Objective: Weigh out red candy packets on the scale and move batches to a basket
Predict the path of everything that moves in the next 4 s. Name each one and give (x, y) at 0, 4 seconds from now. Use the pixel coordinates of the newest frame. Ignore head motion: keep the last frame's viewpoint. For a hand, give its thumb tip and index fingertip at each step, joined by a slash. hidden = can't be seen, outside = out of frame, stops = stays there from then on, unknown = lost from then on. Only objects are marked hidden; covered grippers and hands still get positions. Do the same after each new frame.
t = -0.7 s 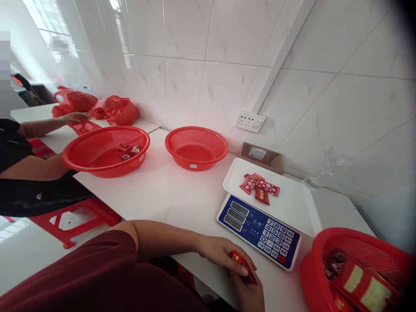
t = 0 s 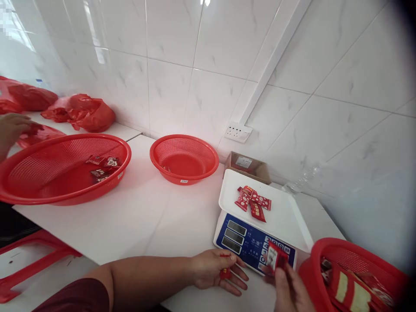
small orange-red candy packet: (225, 273) (239, 285)
red candy packet with white label: (274, 259) (272, 211)
left hand: (237, 255)/(244, 268) (248, 287)/(232, 291)

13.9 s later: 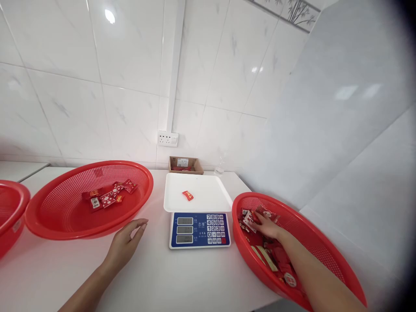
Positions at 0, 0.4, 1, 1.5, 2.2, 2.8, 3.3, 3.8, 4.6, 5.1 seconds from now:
large red and yellow candy packet: hidden hidden hidden (277, 211) (223, 186) (203, 190) (200, 193) stops
dark red candy packet with white print: hidden hidden hidden (269, 223) (213, 198) (195, 201) (193, 206) stops
left hand: (146, 225)/(147, 222) (147, 227)/(149, 224) (148, 226)/(149, 224) (147, 227)/(149, 224) (146, 228)/(151, 226) (147, 231)/(153, 229) (147, 230)/(153, 229) (149, 230)/(153, 228) (152, 231)/(154, 229) (153, 231)/(155, 229)

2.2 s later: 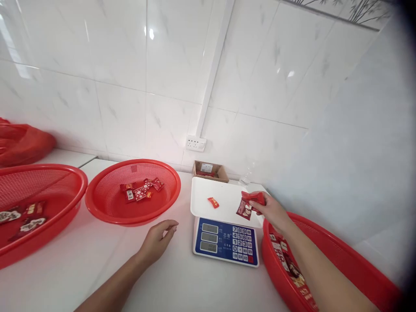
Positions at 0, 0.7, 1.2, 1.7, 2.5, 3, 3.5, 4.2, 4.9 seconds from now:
large red and yellow candy packet: (255, 198) (230, 198) (226, 201) stops
dark red candy packet with white print: (244, 210) (221, 209) (220, 214) stops
dark red candy packet with white print: hidden hidden hidden hidden hidden hidden hidden (282, 220) (205, 208)
right hand: (248, 200)/(249, 197) (227, 202)/(227, 197) (227, 207)/(228, 197) (309, 261)/(305, 258) (286, 268)/(272, 243) unknown

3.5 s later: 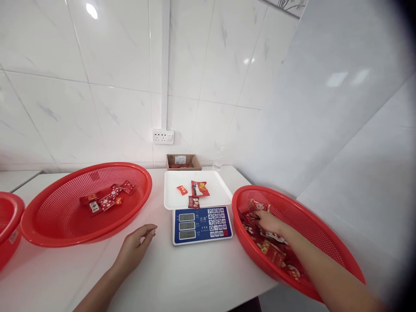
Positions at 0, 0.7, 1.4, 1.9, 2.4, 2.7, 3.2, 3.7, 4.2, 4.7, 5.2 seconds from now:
dark red candy packet with white print: hidden (245, 194) (180, 200) (180, 200) (176, 202) (182, 201) (184, 200) (184, 200) (185, 204) (184, 206) (183, 203)
right hand: (250, 221)/(247, 221) (239, 196)/(241, 202) (199, 183)/(197, 184) (191, 196)/(188, 193) (177, 207)/(174, 203) (186, 204)/(181, 202) (203, 192)/(200, 189) (188, 194)/(187, 189) (182, 202)/(182, 200) (174, 196)/(175, 188) (195, 190)/(194, 188)

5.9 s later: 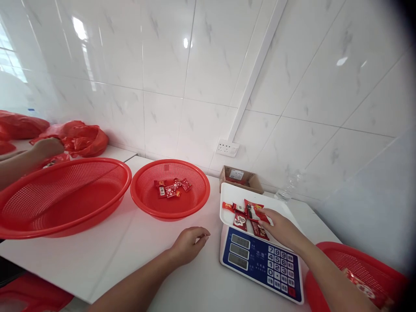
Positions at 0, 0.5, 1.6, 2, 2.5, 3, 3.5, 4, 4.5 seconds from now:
small orange-red candy packet: (228, 206) (228, 206) (227, 206) (231, 215) stops
large red and yellow candy packet: (256, 211) (257, 209) (257, 209) (257, 209) (254, 206) (251, 205) (248, 203) stops
right hand: (260, 219)/(256, 208) (249, 219)/(250, 206) (228, 212)/(228, 203) (241, 215)/(229, 211) (236, 211)/(245, 200) unknown

